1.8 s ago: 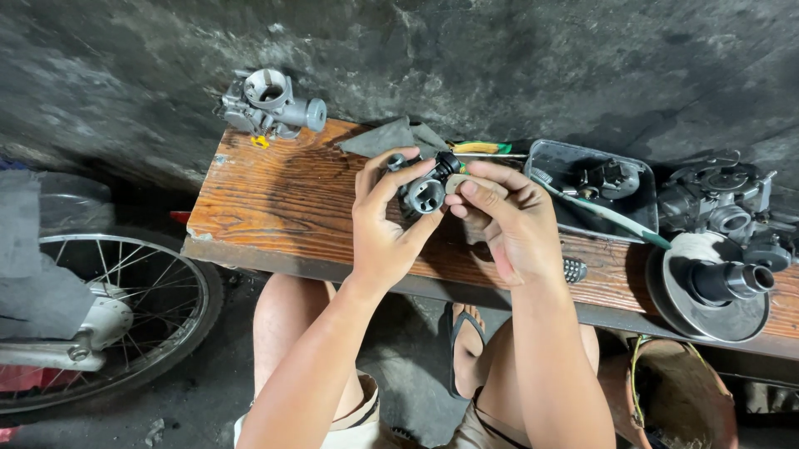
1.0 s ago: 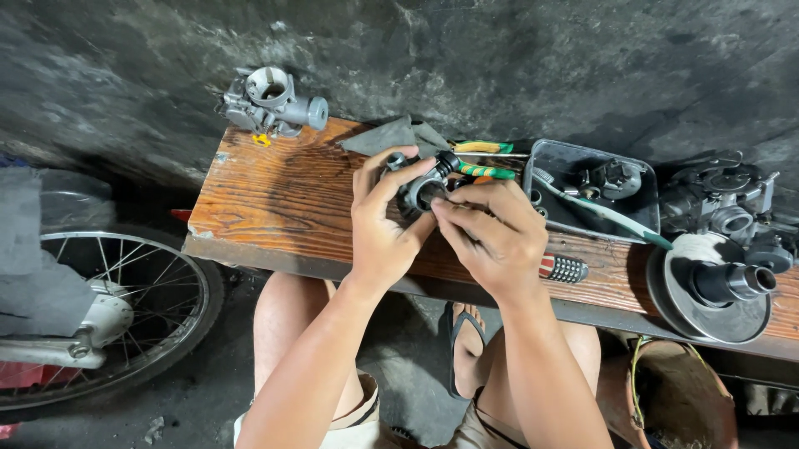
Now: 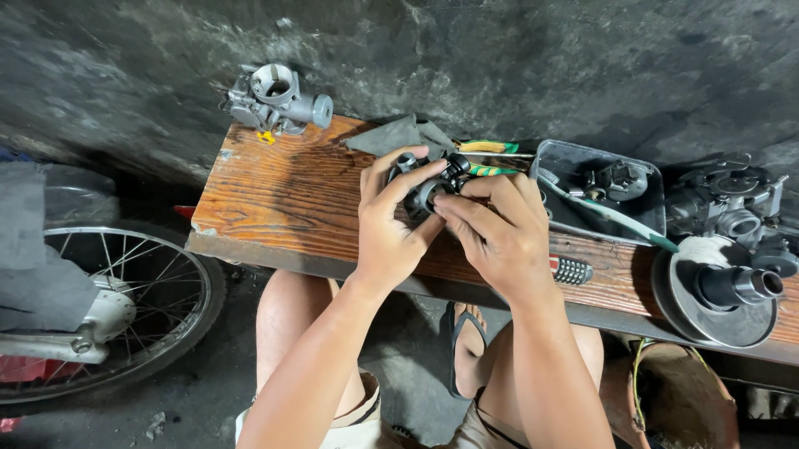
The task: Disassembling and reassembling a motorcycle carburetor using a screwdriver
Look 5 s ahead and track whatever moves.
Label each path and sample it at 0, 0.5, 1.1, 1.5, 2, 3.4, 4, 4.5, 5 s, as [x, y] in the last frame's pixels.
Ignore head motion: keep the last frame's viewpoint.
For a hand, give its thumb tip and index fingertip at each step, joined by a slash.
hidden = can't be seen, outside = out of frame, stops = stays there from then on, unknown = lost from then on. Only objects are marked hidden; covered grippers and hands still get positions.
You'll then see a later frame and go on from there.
small grey carburetor body with black throttle pulley: [426, 185] [427, 186] [433, 182] [440, 185] [437, 183] [440, 193] [426, 192] stops
left hand: [445, 205]/[441, 162] [446, 205]/[441, 163] [447, 203]/[439, 172] [455, 207]/[449, 175] [456, 207]/[452, 166] [459, 220]/[460, 173] [426, 205]/[447, 177] [424, 203]/[445, 180] [422, 202]/[442, 182]
right hand: [447, 201]/[440, 201] [453, 196]/[450, 190] [453, 200]/[473, 161] [453, 197]/[474, 170] [496, 170]/[483, 159] [488, 191]/[498, 185] [471, 190]/[480, 187] [466, 192]/[475, 189] [466, 195]/[475, 190]

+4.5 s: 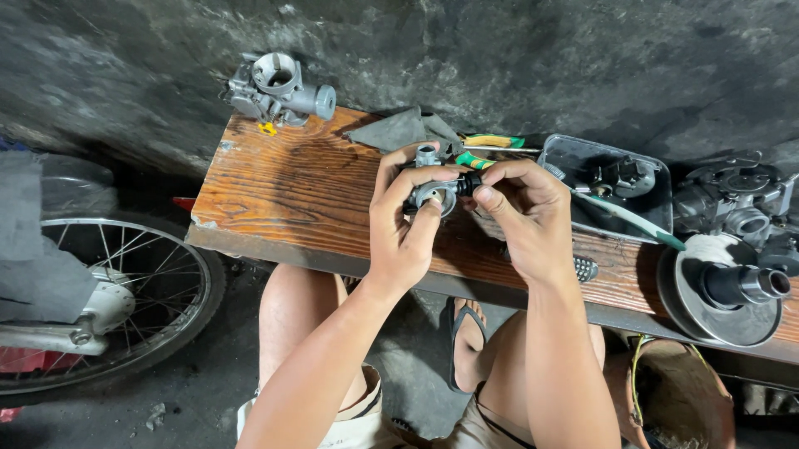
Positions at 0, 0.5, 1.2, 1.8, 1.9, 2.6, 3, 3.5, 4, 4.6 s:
small grey carburetor body with black throttle pulley: [434, 187] [432, 188] [444, 180] [425, 199] [425, 201] [432, 199] [429, 196] [427, 199] stops
round brass throttle plate: [433, 198] [438, 195] [446, 191] [425, 210] [427, 213] hidden hidden [421, 209] stops
left hand: [432, 197]/[454, 174] [430, 197]/[451, 176] [454, 212]/[462, 160] [438, 234]/[428, 165] [437, 239]/[429, 167] [426, 236]/[455, 171] [431, 231]/[459, 172] [435, 233]/[448, 165] [441, 232]/[446, 169] [438, 234]/[446, 173]
right hand: [475, 186]/[484, 184] [474, 189]/[484, 184] [489, 178]/[494, 171] [439, 210]/[461, 177] [436, 214]/[463, 175] [435, 210]/[480, 169] [436, 208]/[481, 169] [460, 177]/[455, 176] [456, 183]/[453, 177] [452, 193]/[452, 182]

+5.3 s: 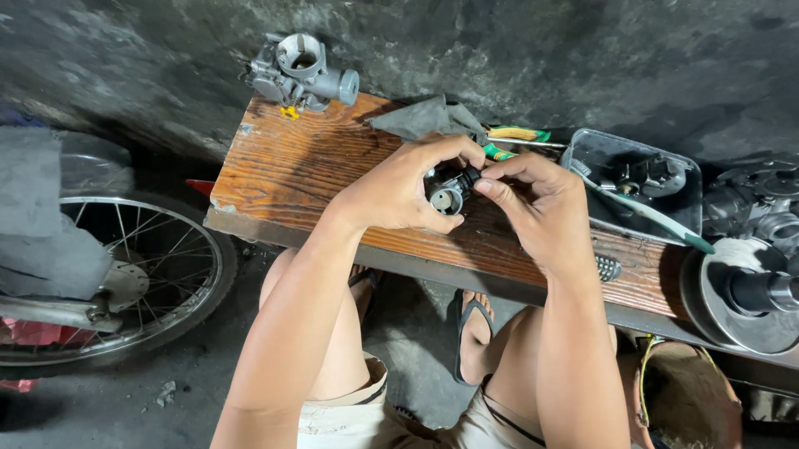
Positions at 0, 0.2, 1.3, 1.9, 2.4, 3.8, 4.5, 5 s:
right hand: [479, 180]/[485, 174] [481, 183]/[488, 174] [481, 214]/[485, 203] [472, 220]/[475, 219] [477, 224]/[474, 222] [472, 225]/[473, 226] [475, 224]/[478, 226] [477, 223]/[480, 221]

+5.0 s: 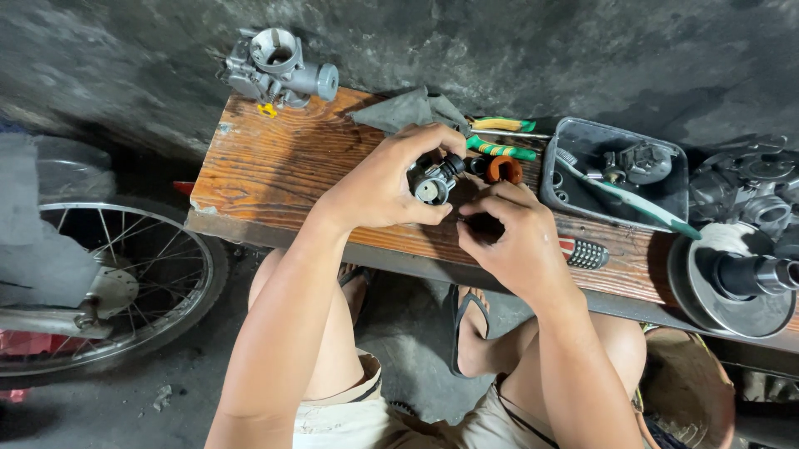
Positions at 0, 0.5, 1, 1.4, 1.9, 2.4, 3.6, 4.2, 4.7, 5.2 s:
small grey carburetor body with black throttle pulley: [433, 180] [437, 182] [438, 183] [439, 183] [443, 184] [444, 184] [448, 189] stops
round brass throttle plate: [426, 191] [430, 193] [432, 194] [433, 194] [440, 196] [445, 197] hidden hidden hidden hidden
screwdriver with stars-and-stripes handle: [569, 251] [569, 251] [556, 246] [559, 249] [562, 278] [543, 270] [537, 266] [536, 253] stops
right hand: [461, 216]/[464, 214] [481, 226]/[487, 203] [544, 254]/[559, 225] [545, 258]/[555, 235] [539, 274]/[563, 261] [527, 264]/[541, 253] [523, 259]/[534, 249] [524, 248]/[552, 235] [552, 262]/[554, 241] [550, 271]/[567, 245]

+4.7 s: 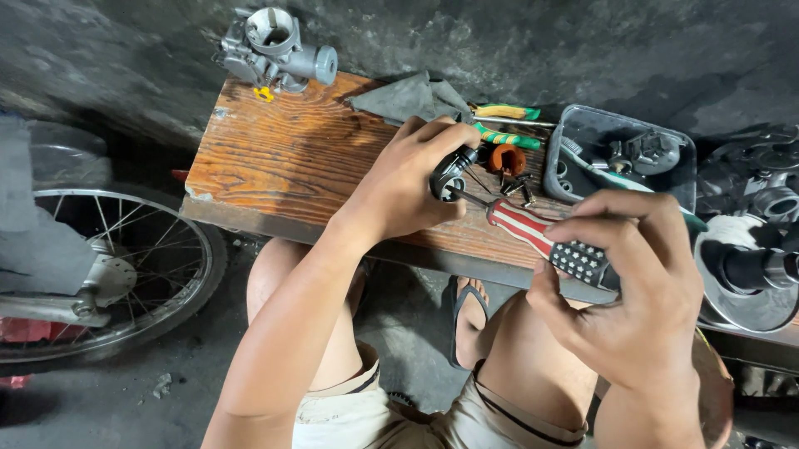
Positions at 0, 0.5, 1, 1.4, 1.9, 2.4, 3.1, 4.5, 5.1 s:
right hand: [554, 252]/[557, 231] [553, 262]/[571, 234] [562, 267]/[605, 254] [572, 269]/[592, 244] [549, 263]/[592, 225] [567, 271]/[596, 222] [572, 272]/[612, 232] [557, 278]/[598, 232] [583, 266]/[597, 230]

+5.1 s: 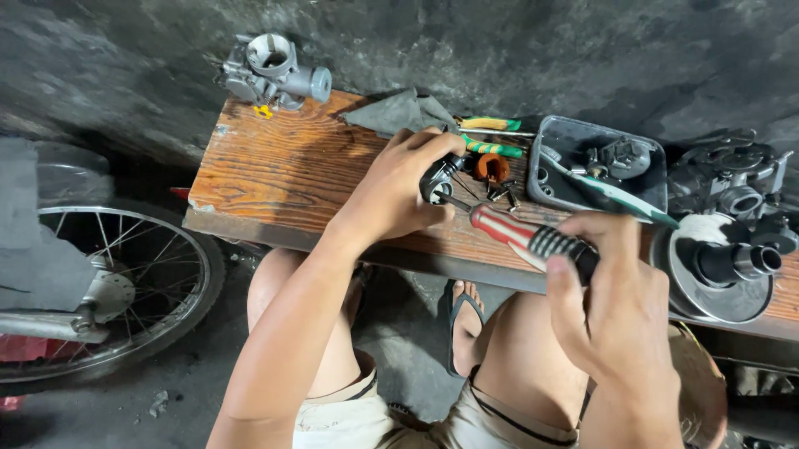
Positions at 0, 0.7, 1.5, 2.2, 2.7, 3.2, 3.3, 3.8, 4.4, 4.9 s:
screwdriver with stars-and-stripes handle: [517, 236] [518, 233] [519, 231] [516, 234] [521, 230] [522, 226] [516, 230] [520, 229] [516, 231] [550, 231]
right hand: [559, 257]/[571, 225] [560, 257]/[562, 220] [558, 250]/[593, 218] [560, 249]/[576, 227] [565, 268]/[587, 218] [564, 247]/[594, 203] [551, 258]/[580, 216] [558, 261]/[576, 210] [552, 251]/[575, 213] [591, 247]/[605, 215]

